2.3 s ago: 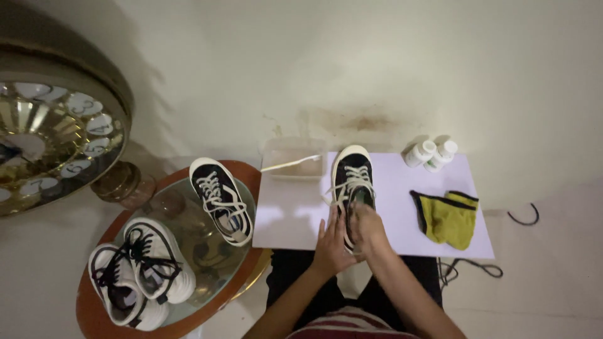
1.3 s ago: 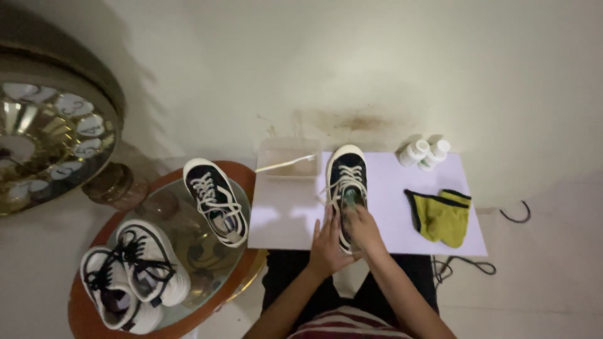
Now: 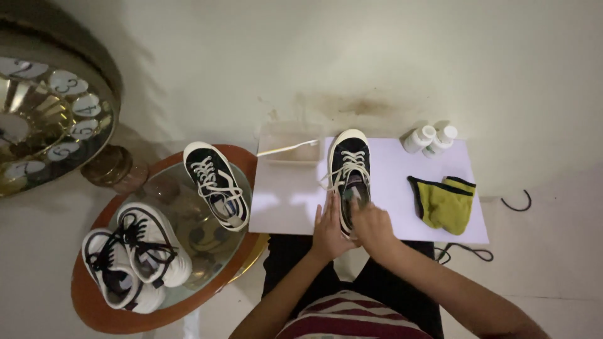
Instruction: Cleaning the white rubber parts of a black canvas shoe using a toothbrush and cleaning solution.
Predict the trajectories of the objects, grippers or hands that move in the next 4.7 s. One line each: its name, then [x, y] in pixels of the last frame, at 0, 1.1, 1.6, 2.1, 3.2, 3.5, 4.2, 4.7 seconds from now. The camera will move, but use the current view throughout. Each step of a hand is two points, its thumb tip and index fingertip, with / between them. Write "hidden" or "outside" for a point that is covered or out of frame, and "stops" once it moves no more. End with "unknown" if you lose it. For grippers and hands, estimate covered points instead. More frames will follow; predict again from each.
green scrub brush: [351, 198] [304, 149] [313, 156] [341, 144] [351, 209] [350, 201] hidden hidden
left hand: [365, 241]/[336, 192] [361, 242]/[336, 193] [357, 231]/[338, 195] [344, 213]/[332, 189] [359, 173]/[351, 167] [357, 170]/[351, 167] [355, 169]/[353, 166] [368, 233]/[337, 182]
right hand: [363, 212]/[355, 198] [313, 155]/[315, 155] [333, 175]/[325, 160] [355, 169]/[351, 156] [358, 229]/[360, 233] [360, 222]/[363, 222] [349, 196]/[350, 202] [346, 192]/[349, 195]

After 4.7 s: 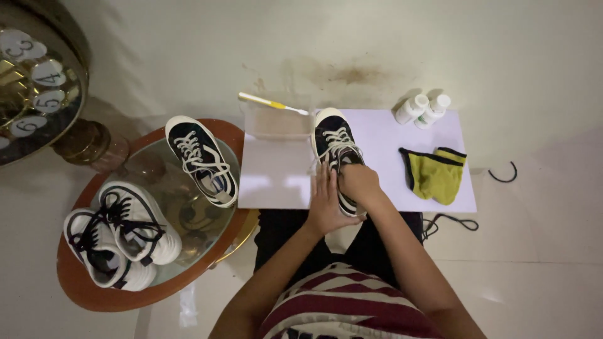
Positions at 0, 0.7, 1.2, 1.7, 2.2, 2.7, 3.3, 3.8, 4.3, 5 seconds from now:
green scrub brush: hidden [352, 185] [347, 197] [348, 192] [345, 187] [346, 182] [350, 199] [350, 205] [350, 199] [344, 177]
black canvas shoe with white laces: [338, 160] [343, 163] [348, 166] [349, 162] stops
right hand: [343, 177]/[346, 180] [359, 193]/[349, 187] [356, 203]/[350, 197] [354, 195]/[348, 194] [349, 190]/[347, 177] [352, 180]/[347, 175] [359, 207]/[354, 204] [364, 214]/[352, 205] [364, 211]/[355, 212] [349, 173]/[347, 165]

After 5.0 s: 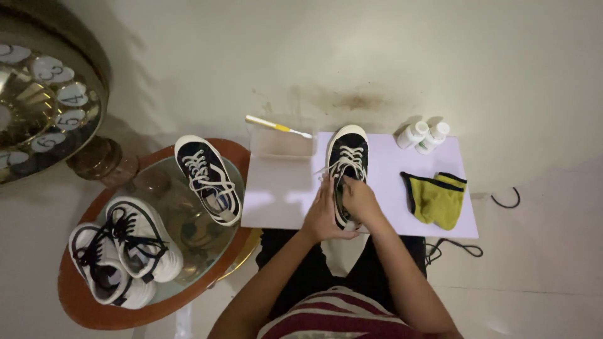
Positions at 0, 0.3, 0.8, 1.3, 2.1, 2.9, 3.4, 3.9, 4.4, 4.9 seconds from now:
green scrub brush: [341, 191] [346, 213] [345, 207] [343, 195] [345, 209] hidden hidden hidden hidden hidden
right hand: [346, 187]/[344, 179] [353, 223]/[348, 214] [353, 210]/[349, 201] [349, 203]/[346, 194] [356, 220]/[348, 207] [345, 187]/[343, 171] [341, 185]/[342, 172] [339, 184]/[340, 174] [339, 186]/[342, 172] [342, 188]/[345, 175]

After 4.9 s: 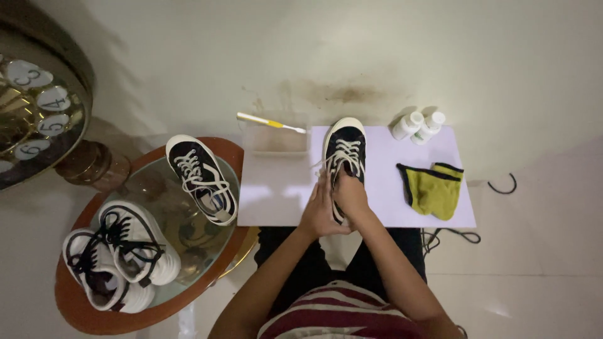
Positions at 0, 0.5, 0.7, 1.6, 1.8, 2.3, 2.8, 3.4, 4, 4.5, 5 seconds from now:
green scrub brush: hidden hidden [340, 192] [342, 207] [343, 210] [342, 208] [342, 211] [338, 195] hidden hidden [338, 190]
right hand: [337, 184]/[340, 169] [340, 183]/[340, 164] [350, 205]/[344, 187] [339, 182]/[339, 170] [356, 228]/[349, 213] [353, 227]/[346, 208] [353, 223]/[348, 211] [346, 205]/[340, 193] [336, 191]/[337, 189] [340, 198]/[342, 200] [340, 192]/[342, 194]

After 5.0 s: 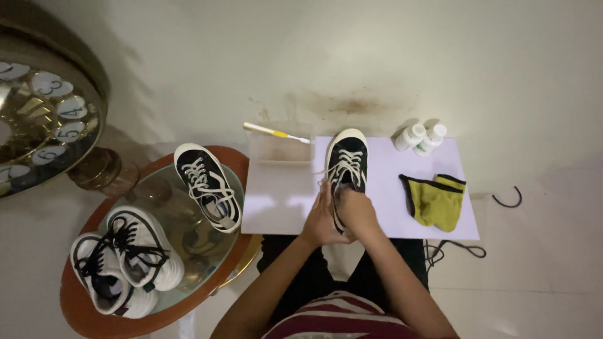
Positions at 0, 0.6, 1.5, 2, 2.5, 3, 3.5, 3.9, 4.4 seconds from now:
green scrub brush: [339, 198] [340, 200] [342, 204] [342, 209] [347, 215] [342, 210] [343, 206] [352, 211] [346, 221]
right hand: [342, 199]/[343, 202] [337, 195]/[341, 193] [346, 215]/[346, 216] [351, 221]/[351, 219] [355, 227]/[354, 227] [344, 224]/[348, 221] [351, 220]/[353, 219] [357, 226]/[361, 229] [358, 232]/[362, 237]

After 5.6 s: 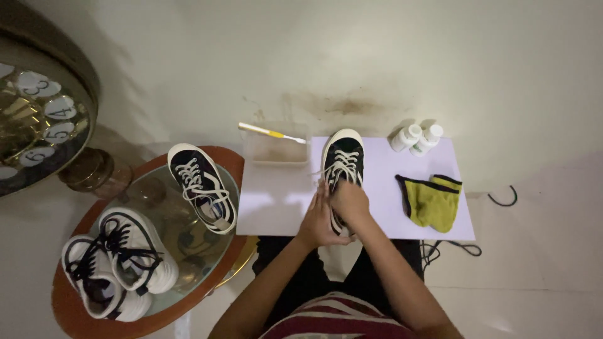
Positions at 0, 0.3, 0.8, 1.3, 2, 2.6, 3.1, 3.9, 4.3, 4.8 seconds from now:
green scrub brush: [344, 223] [344, 223] [339, 202] [340, 208] [378, 209] [362, 207] [382, 179] [304, 144] [301, 150] [370, 210]
left hand: [354, 241]/[327, 180] [353, 238]/[327, 181] [353, 239]/[323, 178] [353, 241]/[323, 178] [349, 204]/[346, 197] [348, 165]/[344, 165] [350, 177]/[349, 177] [343, 200]/[347, 184] [343, 197]/[345, 180] [344, 186]/[347, 181]
right hand: [334, 197]/[338, 195] [350, 243]/[353, 234] [341, 206]/[344, 209] [346, 223]/[345, 217] [391, 228]/[385, 214] [375, 221]/[375, 217] [397, 194]/[393, 190] [318, 150]/[317, 148] [322, 156]/[315, 154] [378, 236]/[372, 220]

